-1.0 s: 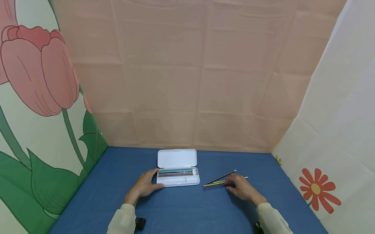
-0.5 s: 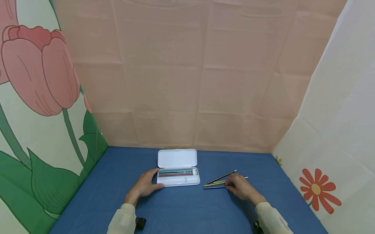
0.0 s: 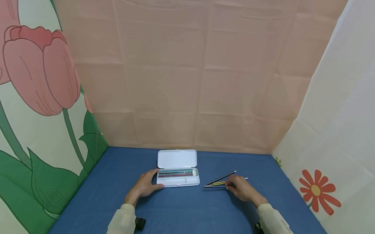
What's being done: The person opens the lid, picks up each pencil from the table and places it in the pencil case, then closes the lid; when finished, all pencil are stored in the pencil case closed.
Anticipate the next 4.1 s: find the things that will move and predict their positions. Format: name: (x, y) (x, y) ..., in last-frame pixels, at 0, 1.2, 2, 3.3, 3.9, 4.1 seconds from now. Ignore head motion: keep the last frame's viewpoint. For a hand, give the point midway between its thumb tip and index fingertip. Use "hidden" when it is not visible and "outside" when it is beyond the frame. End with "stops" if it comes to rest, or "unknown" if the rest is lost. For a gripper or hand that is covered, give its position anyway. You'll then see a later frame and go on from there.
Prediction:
dark pencil: (221, 187) (196, 175) (180, 172) (176, 173) stops
right hand: (223, 188) (200, 176) (186, 173) (179, 174) stops

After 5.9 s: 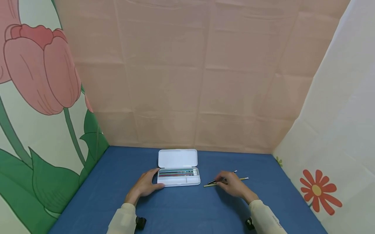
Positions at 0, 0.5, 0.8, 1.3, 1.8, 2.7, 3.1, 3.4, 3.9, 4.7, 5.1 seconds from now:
yellow pencil: (221, 184) (221, 184) (222, 184) (222, 187) (222, 188) (211, 178) (201, 173) (192, 171) (184, 170) (177, 173) (176, 174)
right hand: (213, 183) (220, 185) (219, 186) (219, 188) (219, 188) (210, 178) (200, 173) (194, 171) (186, 170) (178, 170) (176, 172)

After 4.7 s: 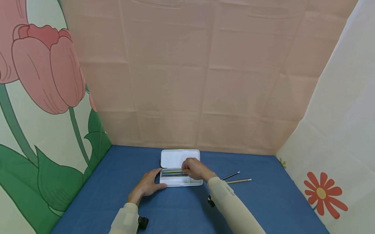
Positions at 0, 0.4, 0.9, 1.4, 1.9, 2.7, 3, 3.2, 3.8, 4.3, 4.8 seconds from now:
right hand: (181, 171) (178, 172) (178, 174) (177, 174) (177, 174) (191, 173) (201, 176) (207, 177) (226, 181) (233, 183) (234, 184)

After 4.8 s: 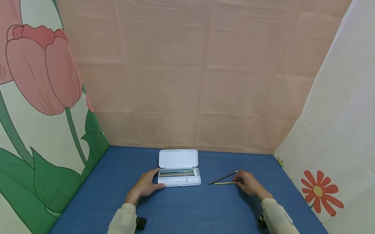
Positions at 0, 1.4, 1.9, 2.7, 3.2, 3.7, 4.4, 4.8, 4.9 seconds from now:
yellow pencil: (232, 183) (211, 174) (195, 171) (178, 171) stops
right hand: (232, 183) (213, 175) (199, 172) (182, 171) (180, 172) stops

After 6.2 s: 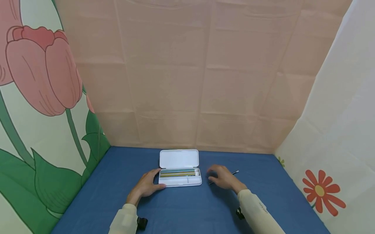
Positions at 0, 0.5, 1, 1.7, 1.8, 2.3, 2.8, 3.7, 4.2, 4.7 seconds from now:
dark pencil with white tip: (224, 177) (224, 177) (224, 177) (225, 179) (225, 179) (219, 174) (204, 172) (186, 170) (180, 171) (178, 172)
right hand: (206, 176) (219, 178) (223, 178) (224, 180) (224, 180) (218, 175) (208, 173) (187, 170) (180, 171) (178, 171)

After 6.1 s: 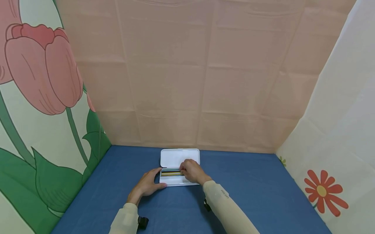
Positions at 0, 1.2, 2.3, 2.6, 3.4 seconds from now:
right hand: (178, 171) (187, 165) (196, 152) (195, 152) (195, 155)

